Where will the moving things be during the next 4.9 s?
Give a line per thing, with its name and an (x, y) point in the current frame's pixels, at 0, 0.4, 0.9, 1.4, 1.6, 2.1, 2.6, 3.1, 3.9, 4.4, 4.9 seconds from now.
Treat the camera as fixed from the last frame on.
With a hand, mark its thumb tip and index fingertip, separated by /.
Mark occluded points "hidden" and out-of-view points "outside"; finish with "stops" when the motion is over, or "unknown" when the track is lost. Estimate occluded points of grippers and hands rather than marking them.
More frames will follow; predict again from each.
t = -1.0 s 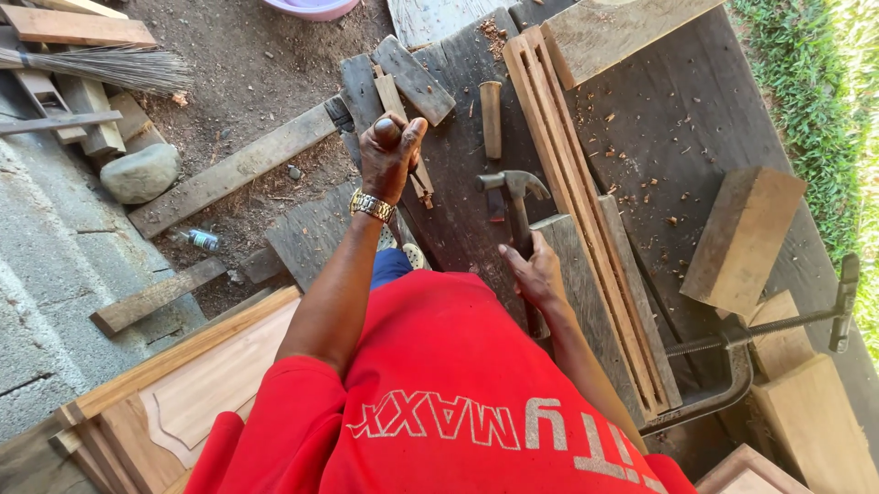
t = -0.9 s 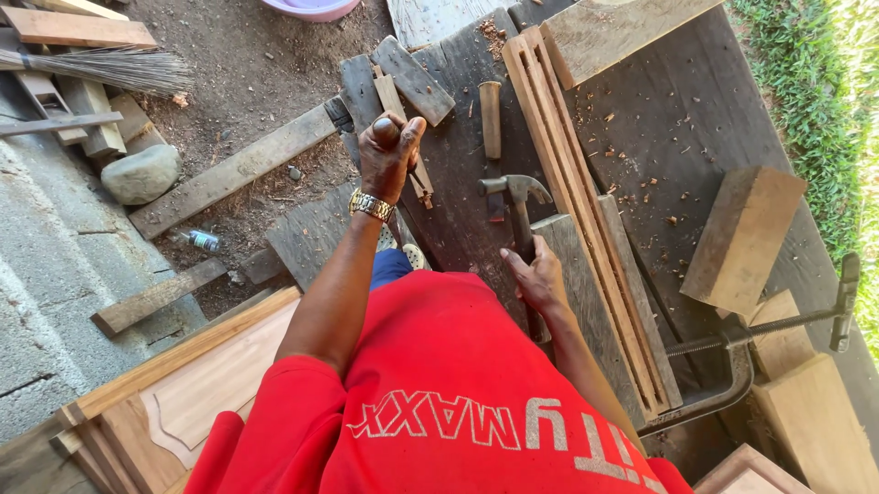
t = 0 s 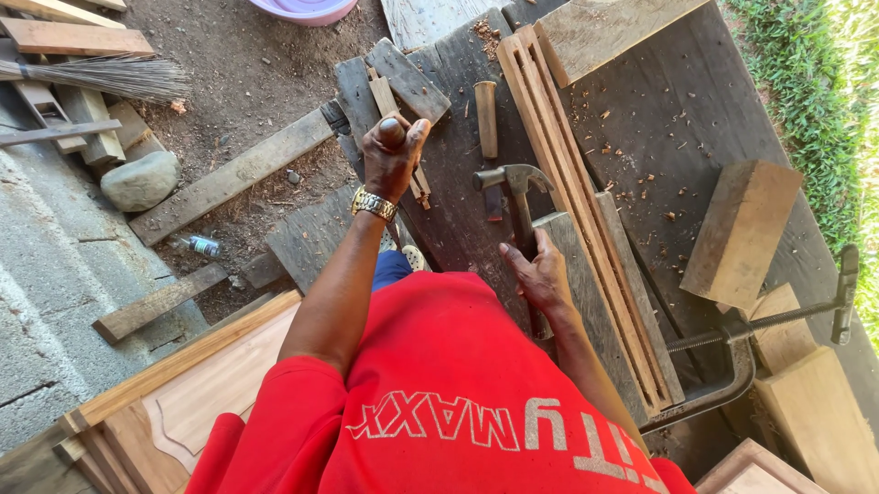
claw hammer: (521, 220) (516, 187) (530, 145) (449, 177) (447, 173) (450, 166) (563, 108) (452, 166) (450, 158) (453, 192) (450, 179)
chisel with dark wooden handle: (393, 139) (412, 144) (406, 157) (413, 173) (411, 170) (419, 168) (415, 163) (414, 167) (412, 172) (419, 190) (415, 177)
left hand: (425, 123)/(415, 138) (444, 132)/(428, 145) (434, 145)/(422, 145) (402, 145)/(409, 150) (416, 148)/(418, 157) (450, 170)/(435, 161) (442, 152)/(424, 160) (438, 160)/(426, 155) (439, 153)/(424, 160) (434, 157)/(430, 166) (402, 150)/(414, 153)
right hand: (502, 245)/(516, 242) (495, 224)/(515, 220) (490, 196)/(528, 178) (469, 216)/(485, 200) (467, 218)/(485, 193) (477, 207)/(491, 186) (501, 183)/(544, 154) (474, 211)/(490, 187) (472, 208)/(488, 186) (478, 230)/(487, 190) (475, 219)/(487, 186)

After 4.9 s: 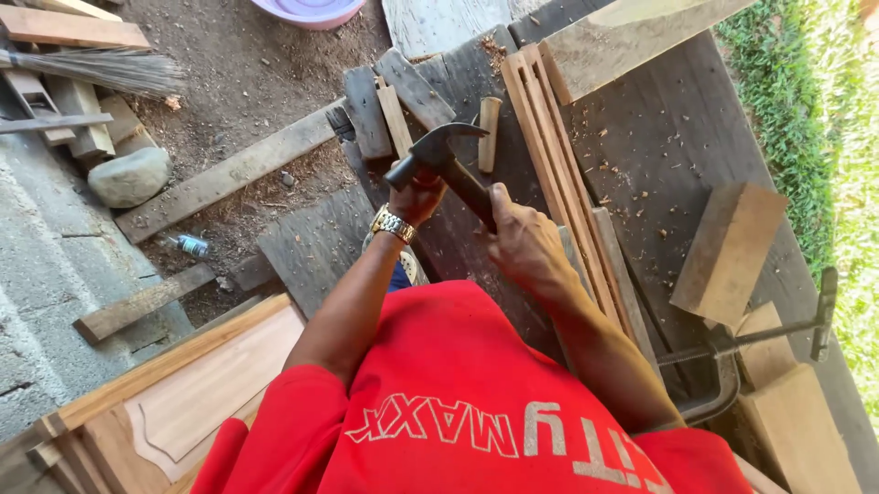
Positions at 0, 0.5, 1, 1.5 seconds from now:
claw hammer: (464, 184) (458, 158) (445, 160) (447, 170)
chisel with dark wooden handle: (424, 180) (432, 168) (437, 187) (428, 208)
left hand: (414, 152)/(425, 156) (466, 165)/(448, 169) (469, 180)/(454, 184) (463, 210)/(444, 210)
right hand: (486, 224)/(501, 192) (462, 200)/(480, 183) (456, 197)/(468, 178) (455, 207)/(469, 179)

